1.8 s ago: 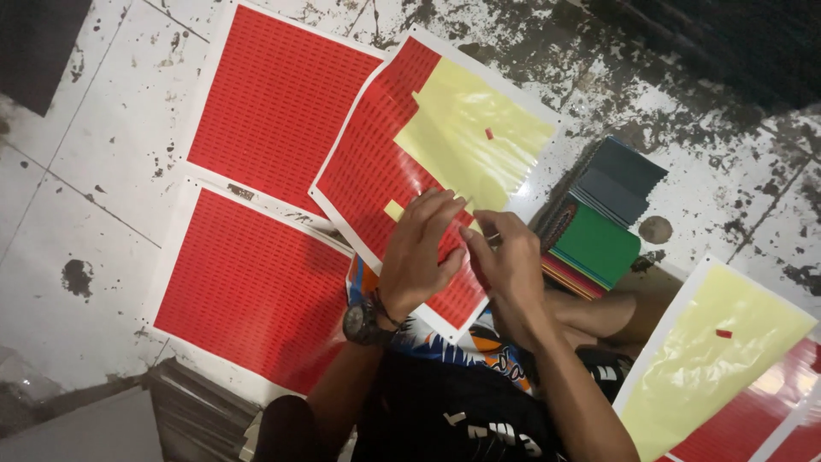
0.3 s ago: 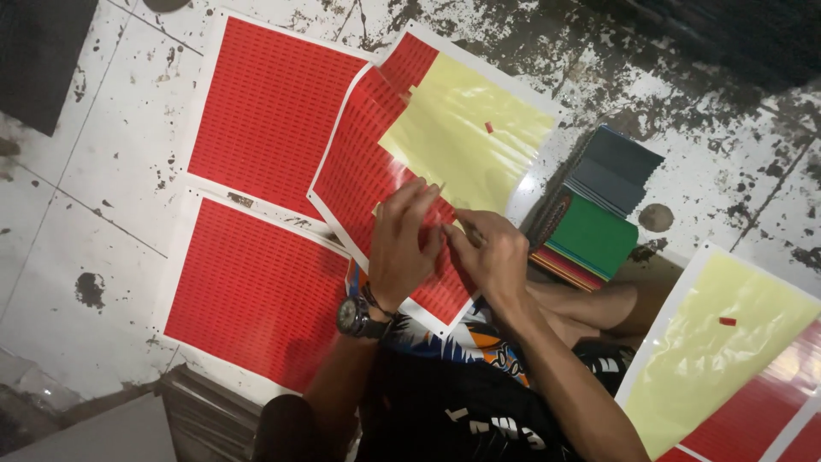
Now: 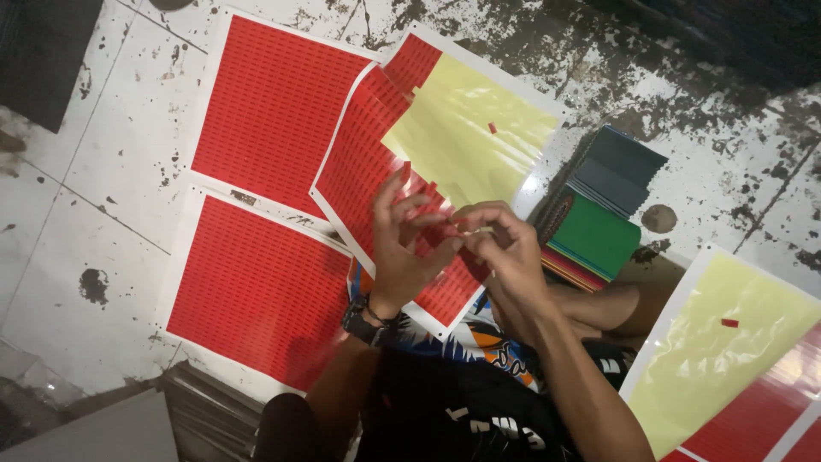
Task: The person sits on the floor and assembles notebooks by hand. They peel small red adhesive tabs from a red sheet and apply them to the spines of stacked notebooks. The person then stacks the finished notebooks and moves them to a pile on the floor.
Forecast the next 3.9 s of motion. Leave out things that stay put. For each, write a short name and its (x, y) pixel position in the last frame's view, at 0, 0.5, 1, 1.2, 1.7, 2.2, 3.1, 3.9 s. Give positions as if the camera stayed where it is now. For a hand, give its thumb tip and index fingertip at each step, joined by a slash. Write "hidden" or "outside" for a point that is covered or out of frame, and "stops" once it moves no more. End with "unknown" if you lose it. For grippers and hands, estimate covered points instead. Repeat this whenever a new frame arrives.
small red sticker: hidden hidden hidden hidden hidden hidden (668, 176) (605, 140)
left hand: (459, 241)/(406, 180) (436, 224)/(423, 179) (394, 205)/(361, 177) (399, 193)/(372, 164) (422, 220)/(399, 157) (422, 161)/(411, 127) (668, 143)/(662, 173) (568, 145)/(584, 142)
right hand: (464, 234)/(464, 220) (443, 222)/(457, 207) (443, 246)/(449, 242) (422, 242)/(439, 209) (442, 219)/(449, 211) (483, 240)/(485, 241) (674, 187)/(671, 181) (616, 147)/(610, 151)

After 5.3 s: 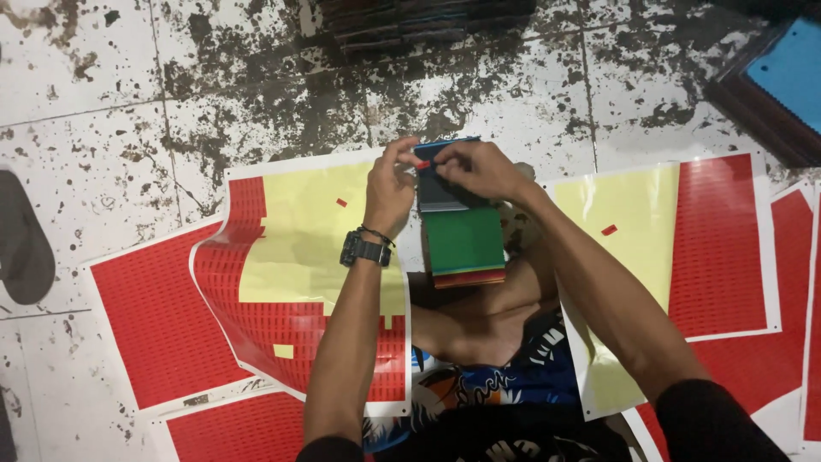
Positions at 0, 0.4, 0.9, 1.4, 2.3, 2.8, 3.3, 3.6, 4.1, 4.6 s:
small red sticker: hidden hidden hidden hidden hidden hidden hidden (404, 169) (426, 168) (425, 157)
left hand: (403, 180)/(419, 140) (397, 175)/(403, 138) (404, 175)/(420, 161) (413, 173)/(423, 160) (401, 175)/(398, 128) (407, 174)/(422, 158) (409, 170)/(422, 156) (388, 175)/(389, 139) (412, 167)/(413, 132) (401, 176)/(414, 163)
right hand: (444, 176)/(438, 165) (437, 159)/(433, 160) (435, 159)/(433, 163) (448, 155)/(446, 143) (438, 175)/(435, 174) (437, 157)/(437, 160) (452, 153)/(448, 142) (449, 165)/(450, 163) (437, 170)/(435, 168) (434, 157)/(434, 161)

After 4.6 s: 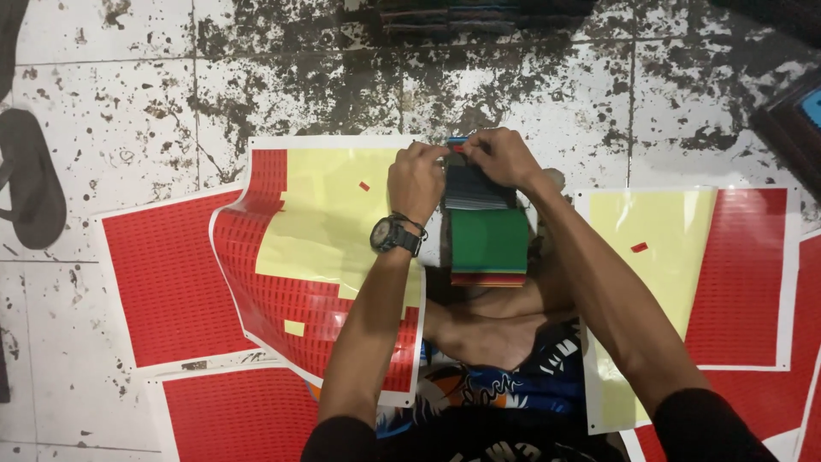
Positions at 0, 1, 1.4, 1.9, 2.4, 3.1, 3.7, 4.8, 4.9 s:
small red sticker: hidden hidden hidden (457, 174) (457, 149) (458, 147) (458, 147) hidden hidden
left hand: (431, 165)/(446, 154) (430, 165)/(442, 146) (428, 146)/(432, 122) (439, 133)/(439, 125) (431, 162)/(435, 155) (456, 151)/(446, 143) (435, 141)/(430, 137) (448, 114)/(459, 109) (431, 121)/(438, 114)
right hand: (467, 150)/(465, 154) (480, 142)/(484, 145) (480, 198)/(477, 186) (466, 178)/(461, 174) (467, 149)/(466, 155) (472, 153)/(476, 141) (479, 140)/(485, 143) (463, 180)/(460, 177) (463, 175)/(460, 172)

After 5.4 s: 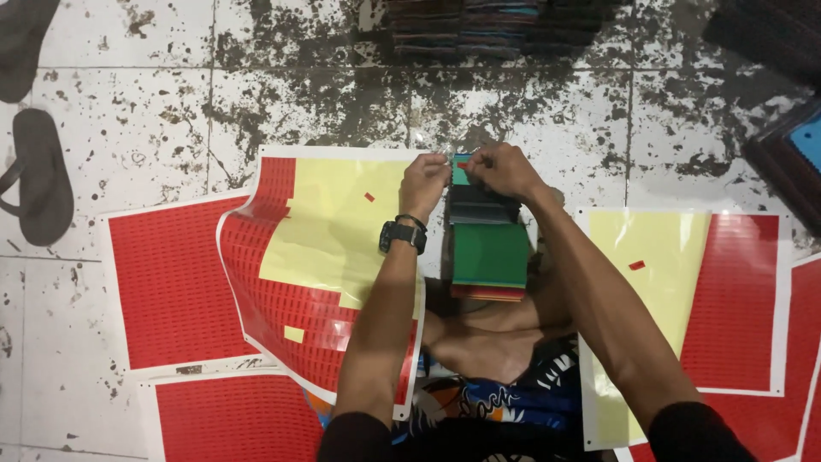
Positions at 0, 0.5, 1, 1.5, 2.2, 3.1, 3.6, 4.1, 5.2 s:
fabric swatch book with blue cover: (488, 226) (486, 224) (489, 227) (489, 231) (490, 228) (479, 240) (490, 246) stops
left hand: (447, 171)/(444, 160) (462, 167)/(447, 159) (457, 175)/(447, 157) (459, 167)/(471, 167) (459, 177)/(463, 156) (482, 221)/(490, 213) (492, 219)/(499, 214) (493, 223)/(504, 216) (494, 214)/(505, 210)
right hand: (469, 168)/(467, 172) (482, 166)/(484, 150) (491, 165)/(494, 165) (495, 223)/(483, 177) (495, 197)/(476, 151) (501, 277)/(492, 252) (485, 315)/(469, 301) (487, 284)/(486, 284) (500, 275)/(487, 273)

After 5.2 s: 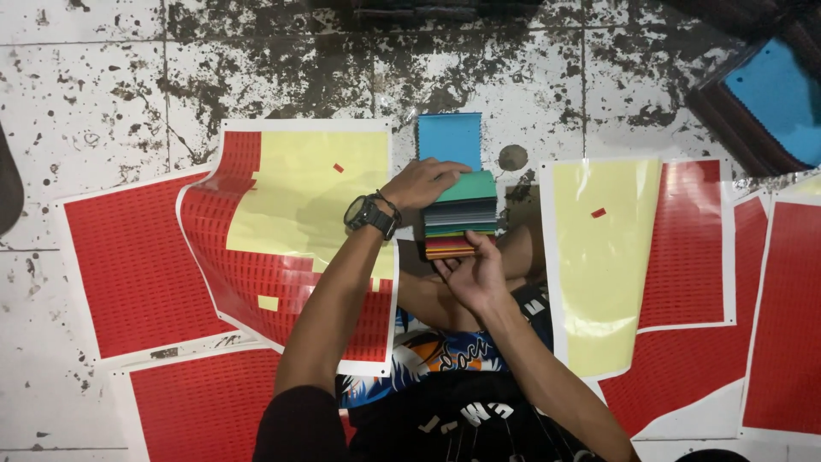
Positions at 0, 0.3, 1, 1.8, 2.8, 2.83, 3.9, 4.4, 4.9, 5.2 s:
fabric swatch book with blue cover: (457, 196) (456, 195) (457, 187) (452, 167) (449, 180) (449, 179) (454, 177) (464, 171) (490, 138) (525, 123)
left hand: (459, 170)/(471, 168) (458, 170)/(471, 168) (456, 172)/(472, 165) (423, 149)/(431, 101) (426, 145)/(428, 105) (425, 146)/(428, 105) (449, 197)/(418, 148) (459, 218)/(440, 181) (465, 196)/(447, 170) (466, 179)/(455, 151)
right hand: (469, 228)/(458, 230) (468, 227)/(458, 232) (472, 236)/(471, 234) (487, 154)/(477, 124) (451, 159)/(462, 127) (453, 157)/(462, 127) (461, 124)/(462, 121) (481, 113)/(477, 111) (528, 73)/(515, 71) (582, 51)/(564, 48)

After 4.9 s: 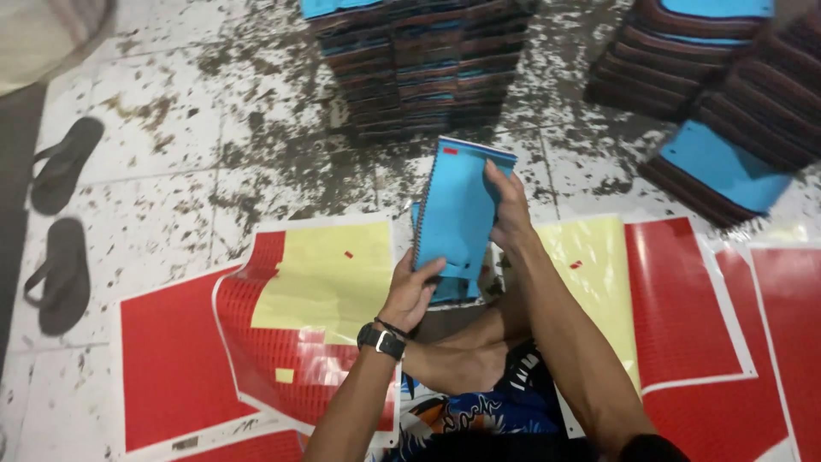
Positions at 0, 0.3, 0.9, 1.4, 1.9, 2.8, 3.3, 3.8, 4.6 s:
fabric swatch book with blue cover: (459, 209) (483, 195) (511, 193) (584, 98) (563, 57) (535, 62) (534, 70) stops
left hand: (452, 260)/(437, 242) (452, 246)/(442, 226) (487, 250)/(473, 225) (555, 158)/(531, 153) (544, 108)/(534, 107) (522, 103)/(524, 117) (521, 118)/(504, 139) (460, 163)/(458, 157) (437, 238)/(419, 233)
right hand: (483, 162)/(476, 162) (515, 143)/(506, 143) (555, 154)/(543, 148) (630, 57)/(612, 66) (577, 9)/(555, 28) (520, 33)/(536, 30) (531, 46)/(552, 26) (522, 131)/(520, 112) (444, 257)/(472, 230)

